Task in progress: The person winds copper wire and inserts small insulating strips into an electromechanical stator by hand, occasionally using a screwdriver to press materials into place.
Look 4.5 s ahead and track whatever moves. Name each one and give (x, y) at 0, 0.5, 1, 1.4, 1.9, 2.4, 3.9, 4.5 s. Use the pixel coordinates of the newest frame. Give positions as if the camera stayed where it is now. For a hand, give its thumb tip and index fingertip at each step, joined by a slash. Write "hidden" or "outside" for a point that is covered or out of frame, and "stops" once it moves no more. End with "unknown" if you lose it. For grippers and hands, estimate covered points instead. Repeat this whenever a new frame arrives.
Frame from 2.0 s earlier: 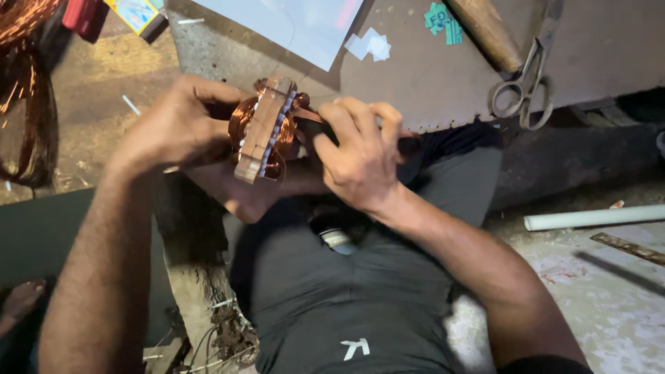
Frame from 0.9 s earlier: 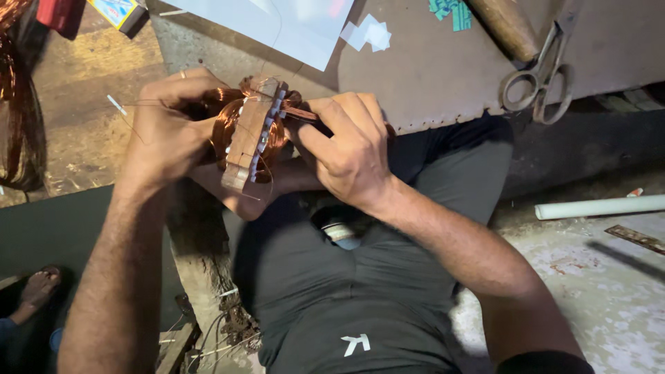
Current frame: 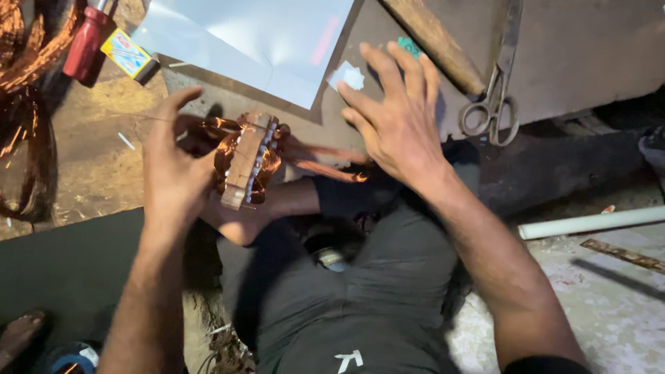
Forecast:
metal stator with copper windings: (247, 161) (251, 153) (251, 153) (251, 153) (265, 162) (270, 161) (277, 146) (260, 153)
copper wire coil loop: (324, 162) (324, 162) (324, 162) (324, 162) (324, 162) (324, 162) (322, 168) (303, 174)
small white insulating strip: (346, 79) (373, 189) (349, 229) (300, 178) hidden hidden hidden hidden
left hand: (230, 140)/(196, 101) (341, 218)/(332, 192) (342, 233)/(341, 223) (202, 188)/(201, 182) (250, 145)/(257, 129) (244, 148)/(248, 139) (224, 140)/(235, 118) (228, 170)/(231, 154)
right hand: (349, 117)/(344, 91) (386, 185)/(390, 175) (355, 234)/(359, 225) (315, 188)/(317, 179) (316, 173)/(313, 162) (325, 179)/(316, 167) (326, 157)/(316, 146) (315, 179)/(308, 169)

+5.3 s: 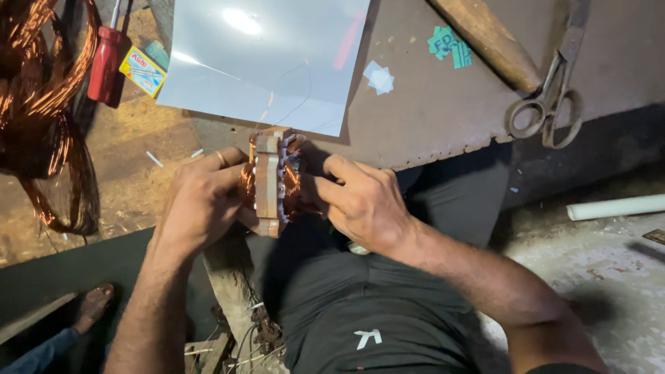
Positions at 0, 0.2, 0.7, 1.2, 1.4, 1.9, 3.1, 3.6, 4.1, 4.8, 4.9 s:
metal stator with copper windings: (269, 183) (268, 183) (269, 180) (278, 173) (280, 177) (280, 177) (283, 178) (276, 178) (276, 174) (286, 167) (284, 175)
copper wire coil loop: (310, 197) (309, 200) (313, 205) (346, 220) (346, 220) (346, 220) (346, 220) (346, 220) (346, 220) (339, 210) (344, 207)
small white insulating strip: hidden hidden hidden (381, 76) (367, 109) (361, 231) hidden hidden hidden hidden hidden
left hand: (246, 195)/(257, 180) (246, 195)/(254, 179) (253, 175)/(258, 149) (260, 161)/(261, 134) (209, 164)/(197, 147) (362, 243)/(358, 221) (232, 160)/(228, 153) (259, 161)/(257, 150) (261, 163)/(259, 148) (308, 127)/(275, 97) (299, 127)/(278, 99)
right hand: (332, 196)/(314, 182) (333, 195)/(323, 187) (334, 203)/(303, 190) (380, 117)/(377, 89) (366, 144)/(365, 113) (376, 229)/(376, 218) (316, 198)/(334, 199) (336, 195)/(333, 192) (317, 214)/(303, 190) (370, 213)/(357, 215) (376, 207)/(366, 212)

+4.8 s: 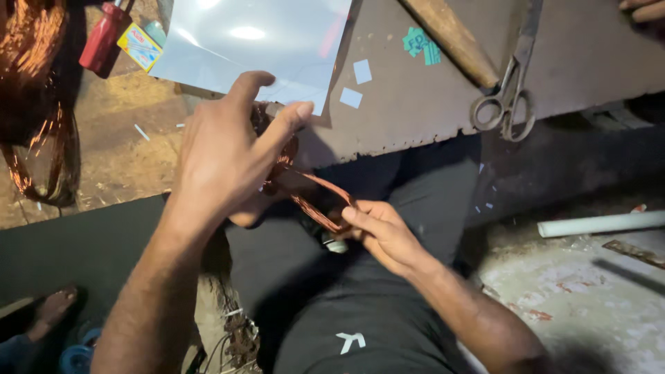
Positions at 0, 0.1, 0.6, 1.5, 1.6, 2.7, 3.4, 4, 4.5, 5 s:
metal stator with copper windings: (268, 151) (265, 156) (249, 141) (241, 165) (245, 164) (236, 157) (257, 172) (272, 183) (256, 166) (249, 169)
copper wire coil loop: (321, 202) (326, 197) (333, 193) (339, 165) (344, 170) (391, 135) (358, 114) (312, 185) (309, 163) (304, 164)
left hand: (289, 111)/(262, 86) (279, 108)/(263, 86) (223, 107)/(210, 90) (240, 146)/(261, 115) (211, 132)/(236, 105) (422, 139)/(402, 126) (358, 53)/(335, 77) outside/(338, 50) (170, 93)/(180, 90) (239, 174)/(248, 161)
right hand: (351, 206)/(339, 208) (356, 200)/(347, 205) (403, 224)/(385, 214) (410, 176)/(413, 167) (409, 176)/(413, 169) (384, 206)/(362, 193) (322, 144)/(313, 138) (294, 202)/(282, 195) (291, 194)/(291, 187) (283, 187)/(274, 174)

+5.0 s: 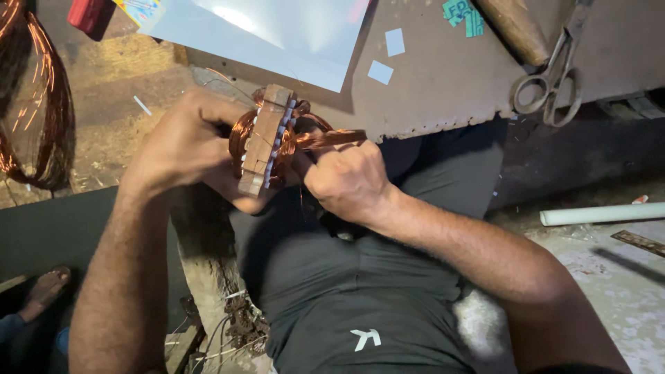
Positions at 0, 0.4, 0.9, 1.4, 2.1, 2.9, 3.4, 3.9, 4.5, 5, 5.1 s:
metal stator with copper windings: (265, 141) (272, 144) (270, 147) (264, 144) (264, 146) (253, 142) (258, 141) (260, 141) (262, 123) (262, 135) (263, 134)
copper wire coil loop: (330, 139) (331, 136) (329, 129) (323, 120) (318, 116) (309, 111) (309, 108) (311, 109) (311, 107) (305, 117) (304, 118)
left hand: (255, 146)/(264, 132) (254, 141)/(260, 116) (256, 145)/(265, 122) (246, 140)/(245, 127) (224, 131)/(230, 106) (223, 140)/(240, 105) (241, 146)/(245, 107) (227, 134)/(226, 110) (227, 132)/(229, 84) (223, 142)/(244, 101) (223, 144)/(246, 104)
right hand: (304, 163)/(294, 148) (328, 170)/(329, 172) (320, 159)/(315, 150) (325, 153)/(316, 148) (326, 144)/(313, 136) (322, 149)/(309, 142) (304, 135)/(320, 137) (306, 182)/(303, 150) (334, 136)/(338, 120) (322, 148)/(325, 121) (317, 144)/(309, 121)

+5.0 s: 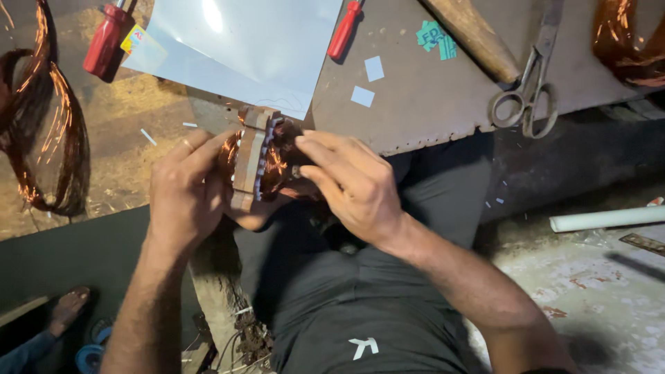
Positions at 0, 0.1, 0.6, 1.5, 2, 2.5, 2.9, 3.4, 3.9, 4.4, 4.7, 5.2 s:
metal stator with copper windings: (253, 159) (254, 157) (255, 158) (253, 159) (250, 154) (253, 152) (254, 158) (249, 158) (254, 155) (255, 150) (250, 146) (228, 135)
copper wire coil loop: (291, 140) (291, 141) (297, 157) (307, 179) (292, 185) (300, 194) (298, 194) (295, 195) (297, 195) (314, 190) (311, 191) (299, 133)
left hand: (218, 167)/(235, 129) (218, 169)/(237, 131) (220, 177)/(241, 131) (225, 175)/(238, 152) (224, 168)/(235, 150) (233, 166)/(235, 159) (229, 162)/(237, 156) (230, 157)/(234, 136) (240, 157)/(239, 113) (231, 156)/(241, 110) (224, 156)/(238, 113) (224, 126)/(210, 96)
right hand: (306, 169)/(307, 144) (303, 164)/(293, 144) (299, 150)/(299, 127) (321, 168)/(317, 151) (307, 170)/(291, 156) (316, 166)/(302, 162) (318, 171)/(311, 166) (315, 174)/(305, 163) (315, 173)/(309, 167) (335, 176)/(312, 153) (329, 177)/(318, 162) (268, 181)/(218, 164)

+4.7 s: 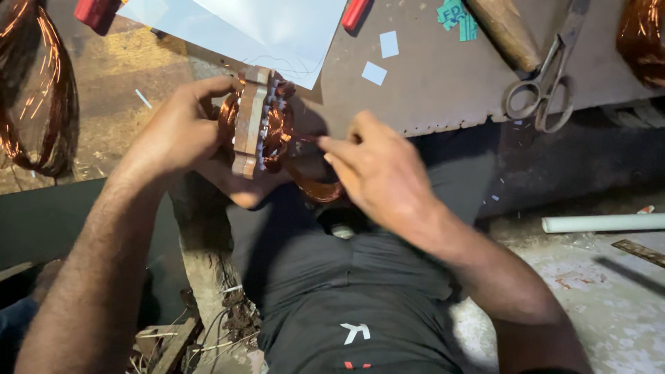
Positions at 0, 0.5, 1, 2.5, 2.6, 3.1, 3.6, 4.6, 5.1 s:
metal stator with copper windings: (253, 123) (233, 105) (232, 122) (243, 132) (248, 139) (248, 138) (247, 145) (254, 149) (251, 151)
copper wire coil loop: (315, 169) (308, 105) (305, 114) (289, 110) (287, 122) (282, 120) (288, 120) (291, 124) (289, 128)
left hand: (227, 130)/(243, 87) (229, 98)/(216, 65) (245, 102)/(246, 64) (258, 106)/(257, 77) (261, 109)/(261, 78) (265, 118)/(258, 81) (243, 132)/(217, 74) (259, 144)/(258, 129) (249, 149)/(251, 131)
right hand: (334, 157)/(324, 141) (272, 154)/(222, 131) (337, 128)/(325, 119) (347, 103)/(332, 103) (334, 131)/(317, 142) (292, 167)/(299, 162) (311, 159)/(309, 155) (303, 151)/(304, 147) (299, 154)/(305, 146)

